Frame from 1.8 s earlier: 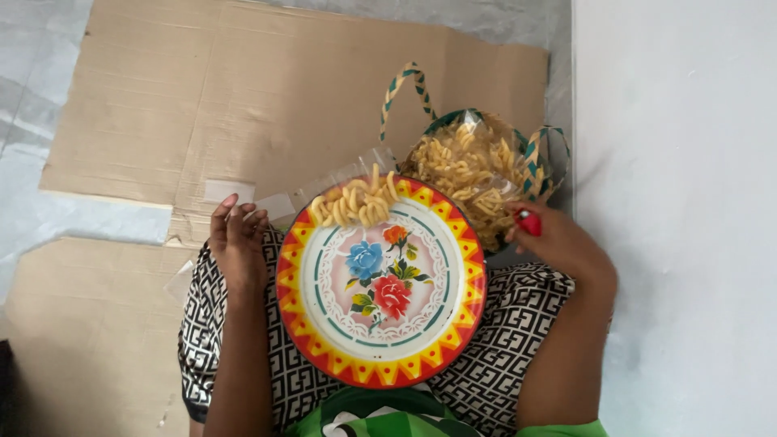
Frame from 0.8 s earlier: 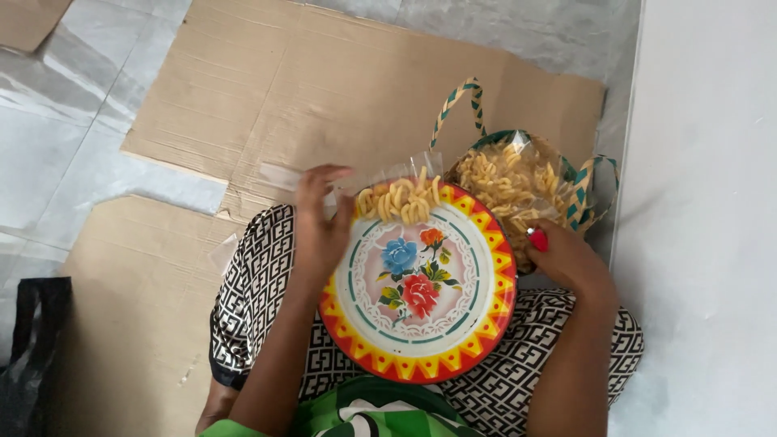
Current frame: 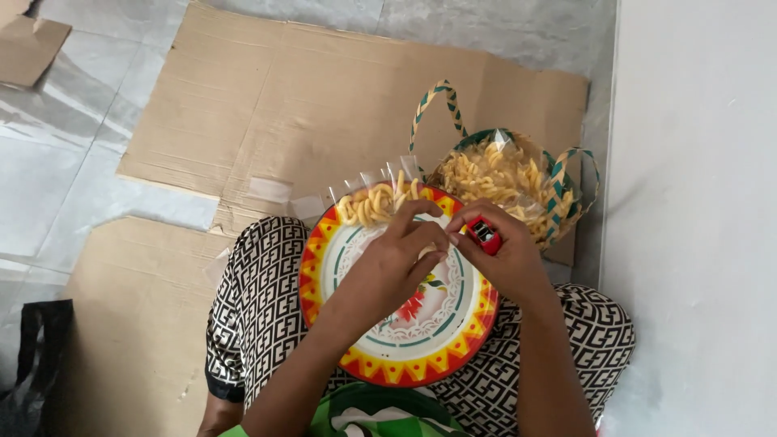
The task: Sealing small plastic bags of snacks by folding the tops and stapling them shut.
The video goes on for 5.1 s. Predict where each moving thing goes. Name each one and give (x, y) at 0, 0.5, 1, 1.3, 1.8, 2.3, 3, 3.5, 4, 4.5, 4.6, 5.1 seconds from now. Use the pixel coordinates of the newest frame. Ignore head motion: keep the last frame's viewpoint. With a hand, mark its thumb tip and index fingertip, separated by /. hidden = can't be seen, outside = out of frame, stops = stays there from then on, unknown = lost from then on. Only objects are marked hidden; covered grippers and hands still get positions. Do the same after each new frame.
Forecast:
red stapler: (484, 235) (488, 226) (490, 221) (486, 222) (526, 210) (524, 196) (500, 195) (503, 189) (530, 203) (520, 214) stops
small clear snack bag: (432, 237) (433, 244) (430, 245) (433, 250) (433, 256) (433, 261) (428, 264) (431, 263) (441, 267) (462, 264) stops
left hand: (439, 258)/(440, 251) (426, 238)/(427, 222) (416, 232)/(409, 214) (420, 235)/(440, 229) (433, 247)/(439, 228) (438, 258)/(447, 238) (440, 264)/(448, 236) (446, 270)/(449, 231) (452, 280)/(459, 247) (457, 285)/(464, 265) stops
right hand: (450, 237)/(451, 225) (457, 223)/(457, 220) (459, 216)/(461, 216) (457, 218)/(459, 218) (544, 189)/(536, 180) (560, 187)/(535, 178) (514, 199)/(504, 175) (515, 202)/(510, 165) (529, 225)/(548, 170) (513, 237)/(523, 185) (514, 239)/(524, 189) (510, 240)/(520, 197)

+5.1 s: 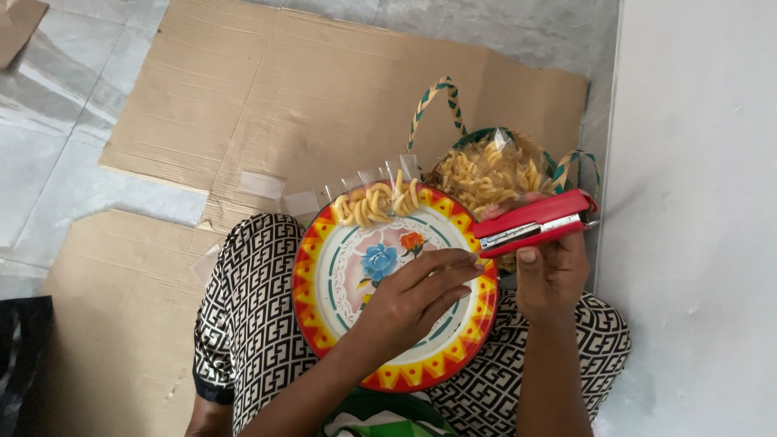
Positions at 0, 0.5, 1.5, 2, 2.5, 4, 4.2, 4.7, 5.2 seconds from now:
red stapler: (534, 223) (530, 224) (426, 266) (442, 266) (437, 266) (488, 229) (483, 231) (476, 234) (451, 246)
small clear snack bag: (474, 272) (472, 271) (407, 245) (408, 258) (403, 259) (428, 267) (428, 266) (431, 264) (408, 248)
left hand: (467, 291)/(476, 271) (463, 286)/(478, 268) (424, 258)/(423, 218) (429, 266)/(424, 235) (426, 267)/(422, 237) (431, 262)/(429, 251) (432, 265)/(430, 252) (433, 265)/(430, 252) (436, 274)/(418, 221)
right hand: (521, 245)/(531, 200) (518, 247)/(523, 202) (428, 263)/(421, 232) (435, 267)/(431, 242) (429, 266)/(427, 241) (477, 254)/(495, 201) (471, 255)/(489, 202) (464, 257)/(475, 214) (440, 263)/(451, 226)

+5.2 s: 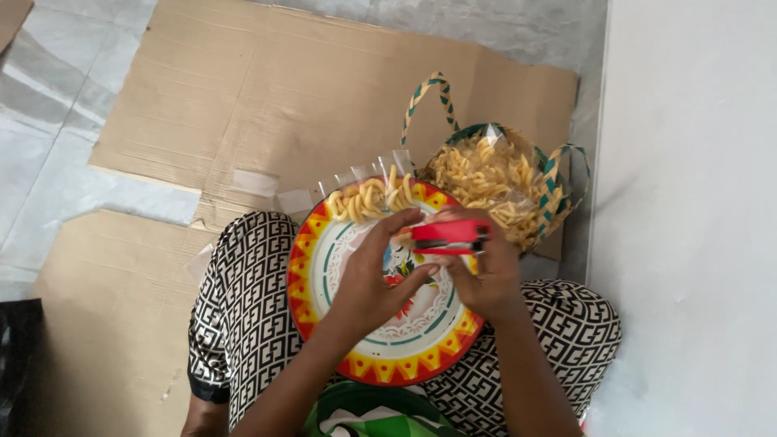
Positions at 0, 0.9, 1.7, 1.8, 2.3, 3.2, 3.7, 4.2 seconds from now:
red stapler: (449, 238) (413, 276) (477, 225) (459, 229) (579, 200) (516, 170) (524, 172) (497, 180)
small clear snack bag: (407, 240) hidden (406, 250) (407, 249) (524, 174) (491, 155) hidden hidden
left hand: (434, 266)/(416, 214) (402, 269)/(406, 236) (418, 266)/(423, 242) (417, 266)/(421, 239) (278, 193)/(277, 170) (287, 198)/(286, 184) stops
right hand: (438, 255)/(448, 218) (397, 285)/(399, 251) (452, 225)/(452, 216) (426, 244)/(431, 226) (555, 180)/(560, 182) (505, 157)/(511, 158) (510, 166)/(525, 164) (488, 183)/(498, 176)

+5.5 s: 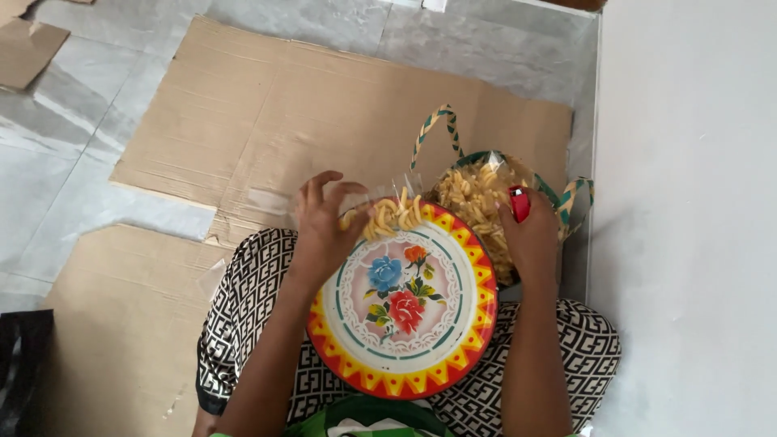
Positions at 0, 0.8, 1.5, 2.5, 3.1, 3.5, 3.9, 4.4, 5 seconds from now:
red stapler: (520, 203) (472, 249) (473, 232) (501, 222) (527, 214) (506, 238) stops
small clear snack bag: (348, 220) (432, 265) (423, 264) (429, 260) (441, 262) (441, 267) (445, 269) stops
left hand: (366, 210)/(362, 196) (432, 274)/(432, 243) (411, 244)/(411, 227) (425, 256)/(436, 237) (432, 266)/(450, 248) (432, 272)/(451, 256) (432, 272)/(452, 260) (438, 274)/(456, 264) (438, 275)/(456, 265)
right hand: (505, 203)/(522, 193) (442, 253)/(444, 247) (443, 232)/(447, 231) (528, 205)/(501, 193) (535, 229)/(553, 182) (500, 259)/(531, 203) (498, 263)/(522, 214) (498, 259)/(516, 217) (496, 256)/(511, 219)

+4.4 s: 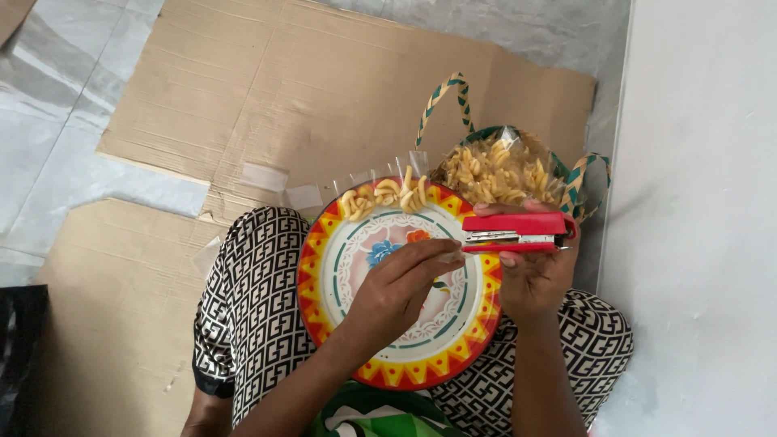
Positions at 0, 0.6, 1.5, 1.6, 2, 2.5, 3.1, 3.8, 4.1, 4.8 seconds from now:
red stapler: (517, 232) (516, 231) (448, 268) (447, 271) (456, 254) (488, 216) (522, 210) (475, 226) (476, 226) (440, 250)
small clear snack bag: (452, 260) (453, 260) (414, 268) (413, 270) (420, 262) (435, 250) (436, 262) (440, 262) (442, 262) hidden
left hand: (441, 267)/(461, 257) (440, 267)/(461, 257) (438, 270)/(430, 234) (438, 270)/(432, 238) (442, 266)/(435, 235) (431, 247)/(433, 239) (428, 248)/(434, 243) (432, 257)/(437, 249) (435, 257)/(440, 251) (429, 267)/(421, 237)
right hand: (508, 253)/(531, 205) (507, 250)/(525, 207) (428, 275)/(436, 241) (426, 278)/(434, 244) (441, 267)/(444, 233) (487, 232)/(486, 202) (534, 228)/(526, 187) (472, 244)/(476, 206) (476, 243)/(477, 206) (427, 269)/(427, 232)

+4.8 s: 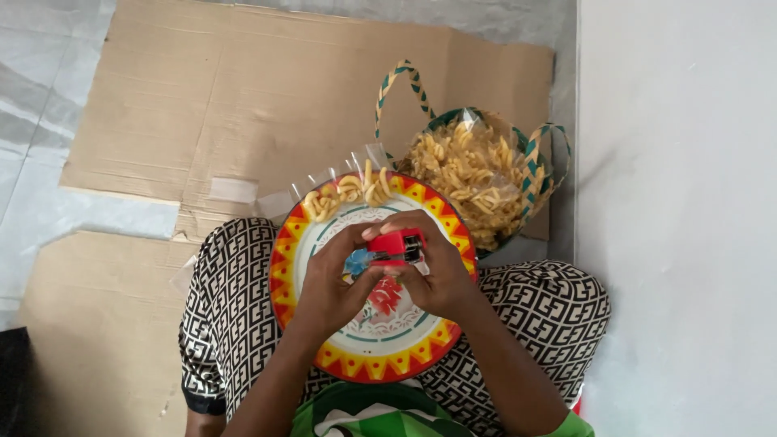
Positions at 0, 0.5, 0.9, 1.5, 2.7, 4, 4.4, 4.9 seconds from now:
red stapler: (396, 248) (397, 260) (437, 204) (420, 221) (503, 155) (587, 173) (569, 169) (541, 174)
small clear snack bag: hidden hidden (394, 257) (385, 248) (475, 150) (566, 148) (534, 166) (522, 171)
left hand: (390, 265)/(379, 236) (390, 267)/(381, 242) (398, 261)/(399, 243) (387, 252)/(390, 232) (233, 215)/(241, 205) (240, 212)/(246, 201) stops
right hand: (383, 268)/(381, 230) (387, 272)/(384, 236) (441, 225)/(441, 178) (397, 237)/(400, 218) (495, 142)/(508, 140) (580, 157)/(590, 161) (550, 165)/(560, 167) (532, 179)/(545, 180)

